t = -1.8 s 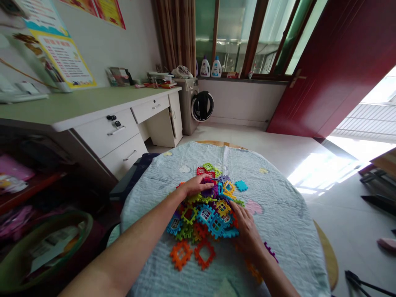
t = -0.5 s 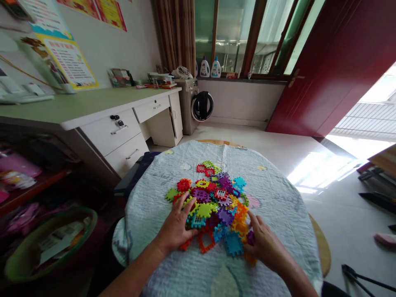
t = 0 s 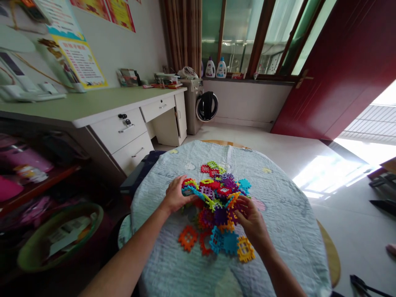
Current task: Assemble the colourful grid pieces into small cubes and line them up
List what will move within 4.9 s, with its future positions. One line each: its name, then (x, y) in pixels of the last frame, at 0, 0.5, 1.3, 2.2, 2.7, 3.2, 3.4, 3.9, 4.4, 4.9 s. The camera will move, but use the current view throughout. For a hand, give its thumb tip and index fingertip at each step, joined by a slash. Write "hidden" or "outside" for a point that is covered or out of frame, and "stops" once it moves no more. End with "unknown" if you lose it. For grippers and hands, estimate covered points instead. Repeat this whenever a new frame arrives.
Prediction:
pile of colourful grid pieces: (217, 205) (217, 207) (218, 210) (218, 214) (209, 211) (212, 209) stops
left hand: (196, 195)/(188, 177) (203, 195)/(202, 177) (219, 164)/(220, 168) (214, 191)/(213, 186) (218, 293)/(224, 242) (208, 262)/(215, 227) (205, 254)/(197, 203) (207, 203)/(212, 189) (228, 240)/(233, 214) (210, 268)/(212, 221)
right hand: (236, 211)/(238, 199) (240, 220)/(241, 205) (242, 208)/(242, 198) (236, 208)/(241, 193) (215, 194)/(213, 184) (232, 182)/(238, 179) (228, 183)/(232, 180) (224, 190)/(228, 182) (221, 182)/(216, 178) (214, 172)/(218, 170)

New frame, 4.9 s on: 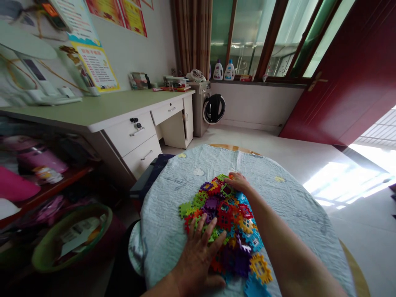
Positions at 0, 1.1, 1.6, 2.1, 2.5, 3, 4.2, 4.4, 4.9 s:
pile of colourful grid pieces: (224, 223) (226, 227) (226, 225) (226, 226) (224, 216) (222, 213) stops
left hand: (223, 287)/(225, 235) (218, 269)/(215, 222) (224, 251)/(219, 216) (231, 277)/(227, 228) (233, 237)/(229, 211) (198, 255)/(199, 219) (186, 198)/(187, 193) (186, 198)/(188, 193) (189, 198)/(190, 194)
right hand: (224, 179)/(228, 176) (221, 192)/(218, 188) (242, 204)/(242, 193) outside/(262, 240) (257, 240)/(256, 214) (274, 264)/(272, 245) (263, 226)/(261, 226) (260, 217)/(258, 216) (230, 209)/(227, 204)

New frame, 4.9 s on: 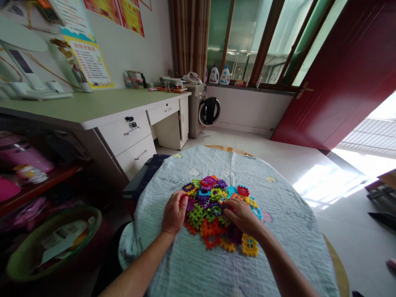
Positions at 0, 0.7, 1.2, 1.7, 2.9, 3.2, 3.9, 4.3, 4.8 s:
pile of colourful grid pieces: (218, 211) (218, 215) (218, 217) (220, 220) stops
red grid piece: hidden (243, 191) (243, 191) (243, 191) (243, 191) (242, 190) (278, 212) (274, 220) (276, 218)
red grid piece: hidden hidden (246, 204) (256, 210) (273, 223) stops
left hand: (185, 198)/(186, 194) (185, 198)/(184, 192) (187, 200)/(186, 193) (188, 200)/(186, 195) (188, 200)/(187, 196) (187, 199)/(186, 195) (187, 188)/(185, 183) (185, 192)/(187, 188) (185, 193)/(184, 190)
right hand: (225, 207)/(222, 203) (194, 203)/(194, 191) (242, 211)/(239, 204) (259, 209)/(260, 212) (256, 200)/(253, 193) (242, 197)/(239, 190) (279, 209)/(276, 203) (276, 220)/(274, 209) (275, 226)/(272, 212)

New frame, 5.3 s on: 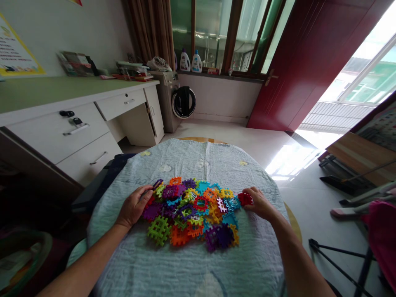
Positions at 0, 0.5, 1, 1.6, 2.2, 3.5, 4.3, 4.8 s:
red grid piece: (245, 199) (246, 197) (243, 176) stops
red grid piece: (245, 202) (246, 200) (243, 179) (243, 178) (243, 179) (243, 179) hidden hidden
yellow grid piece: (226, 194) (226, 194) (226, 194) (226, 194) (226, 194) hidden (231, 188) (232, 181)
right hand: (247, 207)/(241, 195) (246, 203)/(243, 195) (244, 182)/(241, 174) (245, 182)/(241, 176) (242, 189)/(239, 177) (220, 196)/(216, 191) (233, 185)/(234, 180) (234, 180)/(236, 178)

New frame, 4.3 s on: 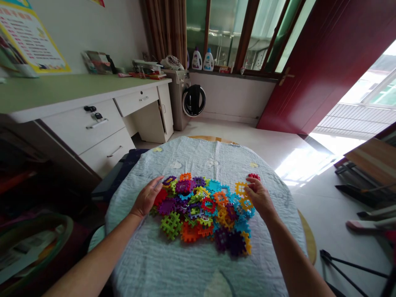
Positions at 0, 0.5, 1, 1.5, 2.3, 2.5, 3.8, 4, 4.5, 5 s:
yellow grid piece: (241, 189) (242, 182) (245, 188) (242, 192) (241, 188) (240, 190) (243, 177) stops
left hand: (160, 184)/(163, 177) (166, 189)/(167, 182) stops
right hand: (244, 187)/(245, 181) (245, 182)/(246, 179) (250, 186)/(250, 186) (242, 196)/(248, 193) (239, 193)/(241, 182) (237, 195)/(240, 184) (245, 177)/(244, 166) (240, 182)/(239, 174) (240, 181)/(238, 169) (249, 216)/(240, 202)

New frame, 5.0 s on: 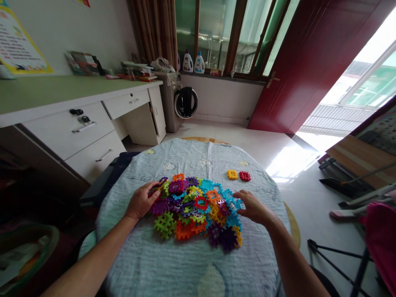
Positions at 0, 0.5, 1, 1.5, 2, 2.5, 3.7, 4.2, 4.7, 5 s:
light blue grid piece: (238, 204) (233, 198) (238, 192) (239, 192) (239, 193) (239, 193) (239, 191) (227, 172) (218, 174) (218, 173)
right hand: (240, 211)/(231, 198) (233, 206)/(228, 193) (240, 190)/(239, 195) (242, 190)/(243, 186) (247, 211)/(243, 204) (244, 208)/(245, 201) (236, 193)/(240, 187) (228, 179)/(226, 169) (221, 179)/(217, 172) (221, 178)/(216, 168)

